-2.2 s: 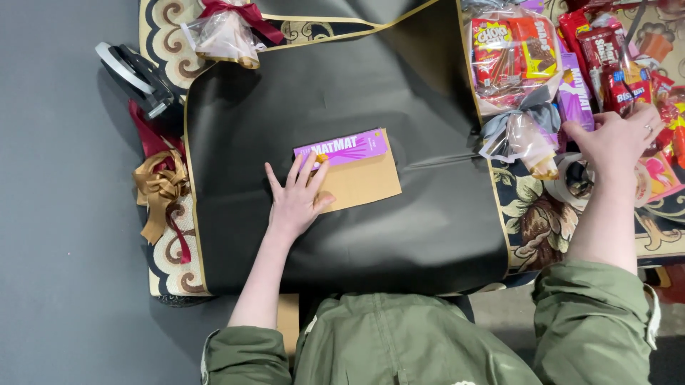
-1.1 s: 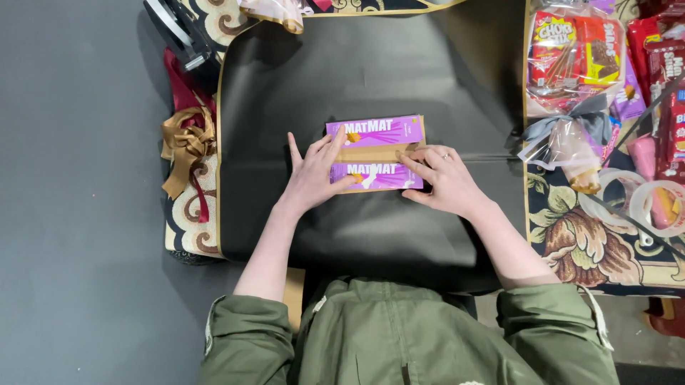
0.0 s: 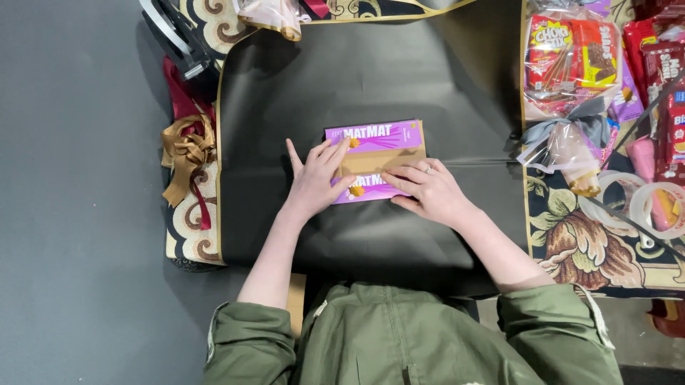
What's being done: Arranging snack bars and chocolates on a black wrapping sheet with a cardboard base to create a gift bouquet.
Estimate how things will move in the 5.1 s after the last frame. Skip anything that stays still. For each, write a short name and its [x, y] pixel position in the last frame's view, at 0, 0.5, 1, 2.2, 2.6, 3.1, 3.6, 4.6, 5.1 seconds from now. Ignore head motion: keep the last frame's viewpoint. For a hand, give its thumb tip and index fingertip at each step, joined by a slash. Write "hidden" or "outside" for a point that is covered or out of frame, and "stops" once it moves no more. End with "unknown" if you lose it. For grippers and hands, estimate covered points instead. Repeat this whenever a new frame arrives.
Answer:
purple MatMat bar: [375, 187] [376, 182] [378, 184] [630, 65] [630, 83] stops
purple MatMat bar: [628, 94] [628, 94] [628, 94] hidden [654, 78] [454, 151] [373, 191] [376, 181] [376, 182]
left hand: [356, 179]/[350, 139] [355, 179]/[351, 139] [357, 175]/[349, 139] [355, 172]/[350, 140] [354, 173]/[350, 141] [346, 167]/[345, 136] [356, 183]/[344, 137] stops
right hand: [389, 198]/[384, 176] [383, 203]/[376, 185] [389, 195]/[386, 183] [638, 109]/[649, 123] [676, 111]/[684, 109] [507, 157]/[514, 146] [394, 206]/[392, 177] [405, 194]/[397, 167] [401, 198]/[396, 164]

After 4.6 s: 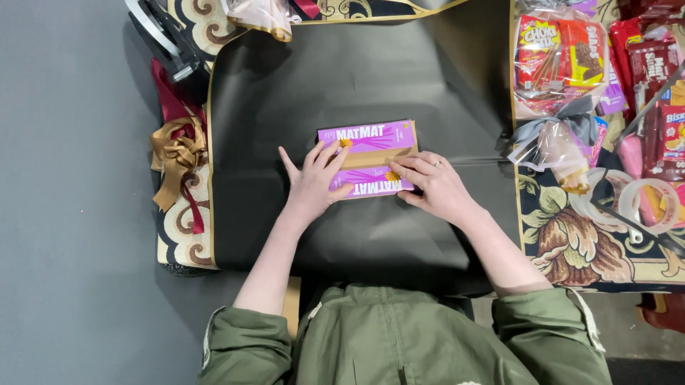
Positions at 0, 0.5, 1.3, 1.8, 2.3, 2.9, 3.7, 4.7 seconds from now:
red Ritz chocolate pack: hidden hidden hidden hidden hidden [661, 62] [390, 159] [376, 163]
left hand: [349, 185]/[348, 150] [350, 188]/[348, 150] [350, 188]/[347, 149] [354, 188]/[348, 148] [352, 188]/[347, 147] [353, 187]/[348, 147] [351, 189]/[330, 135] [350, 191]/[328, 136]
right hand: [399, 194]/[391, 167] [395, 198]/[390, 164] [561, 113]/[557, 100] [630, 120]/[629, 118] [653, 109]/[646, 117] outside [443, 144]/[435, 145] [408, 177]/[406, 162]

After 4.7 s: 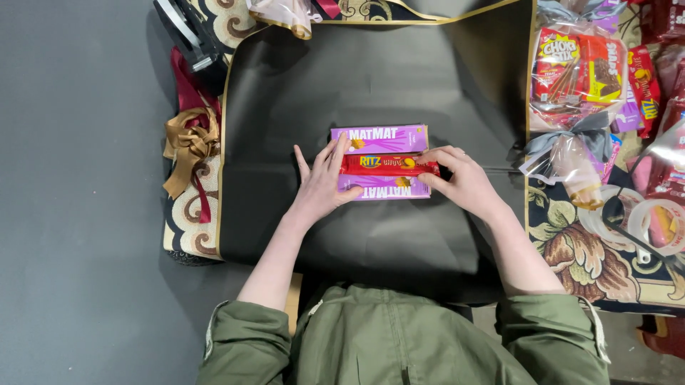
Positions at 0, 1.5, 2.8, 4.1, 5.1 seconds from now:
red Ritz chocolate pack: [389, 165] [442, 114] [442, 114] [381, 161] [384, 157]
left hand: [361, 191]/[343, 135] [360, 187]/[357, 147] [373, 197]/[372, 175] [344, 186]/[329, 165] [342, 131]/[349, 123]
right hand: [421, 180]/[419, 165] [409, 153]/[409, 121] [415, 152]/[417, 122] [430, 157]/[431, 127] [430, 147]/[434, 130]

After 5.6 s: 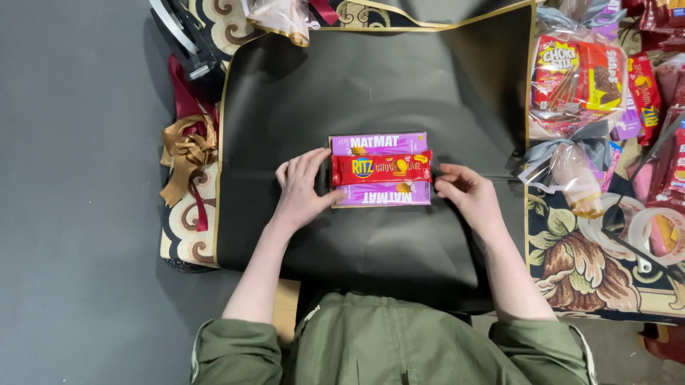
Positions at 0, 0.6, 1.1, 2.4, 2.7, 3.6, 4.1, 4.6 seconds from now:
left hand: [349, 196]/[329, 150] [354, 212]/[335, 142] [354, 210]/[340, 144] [364, 213]/[348, 151] [347, 214]/[326, 150] [343, 206]/[324, 146] [345, 188]/[339, 155] [349, 203]/[355, 201]
right hand: [436, 185]/[440, 168] [423, 195]/[429, 174] [411, 207]/[424, 140] [401, 210]/[414, 161] [416, 216]/[442, 158] [407, 212]/[434, 158] [408, 198]/[420, 152] [403, 187]/[403, 146]

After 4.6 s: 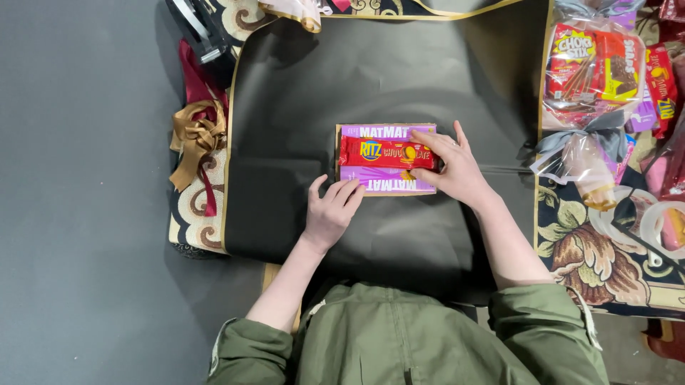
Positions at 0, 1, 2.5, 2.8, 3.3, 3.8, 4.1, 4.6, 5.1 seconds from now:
left hand: [358, 191]/[363, 189] [343, 186]/[330, 169] [194, 47]/[198, 58] [207, 46]/[203, 51] [194, 50]/[197, 58] [230, 97]/[229, 102] [233, 105]/[234, 110] [229, 87]/[235, 106] [223, 96]/[228, 106]
right hand: [412, 176]/[413, 135] [440, 194]/[447, 171] [437, 199]/[445, 176] [436, 199]/[445, 176] [436, 199]/[444, 176] [434, 199]/[443, 175] [433, 198]/[442, 175] [434, 199]/[441, 176] [434, 188]/[446, 164]

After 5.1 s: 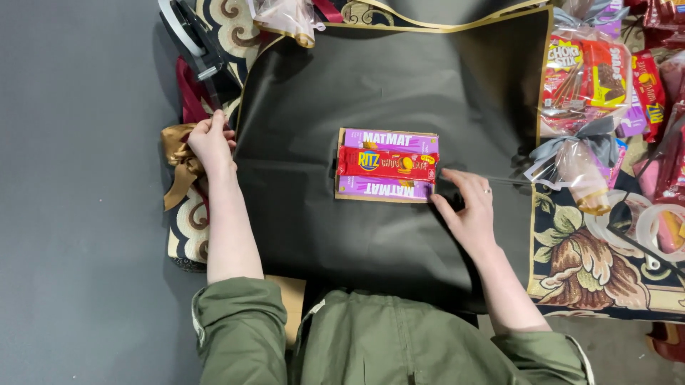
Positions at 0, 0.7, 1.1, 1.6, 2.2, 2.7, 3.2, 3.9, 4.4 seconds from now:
red Ritz chocolate pack: [387, 164] [388, 164] [392, 171] [391, 145] stops
red Ritz chocolate pack: [649, 94] [649, 94] [649, 94] [649, 94] [649, 94] [649, 94] [649, 94] [649, 94] [663, 80]
left hand: [220, 110]/[225, 120] [225, 110]/[222, 118] [225, 109]/[223, 118] [226, 109]/[223, 118] [226, 109]/[223, 117] [221, 107]/[222, 122] [229, 117]/[202, 119] [340, 203]/[326, 169] [341, 203]/[326, 170]
right hand: [431, 195]/[442, 171] [412, 185]/[418, 147] [416, 192]/[424, 151] [414, 168]/[424, 125] [413, 164]/[423, 122] [430, 157]/[435, 133] [509, 149]/[509, 136] [658, 135]/[657, 136] [682, 116]/[684, 119]

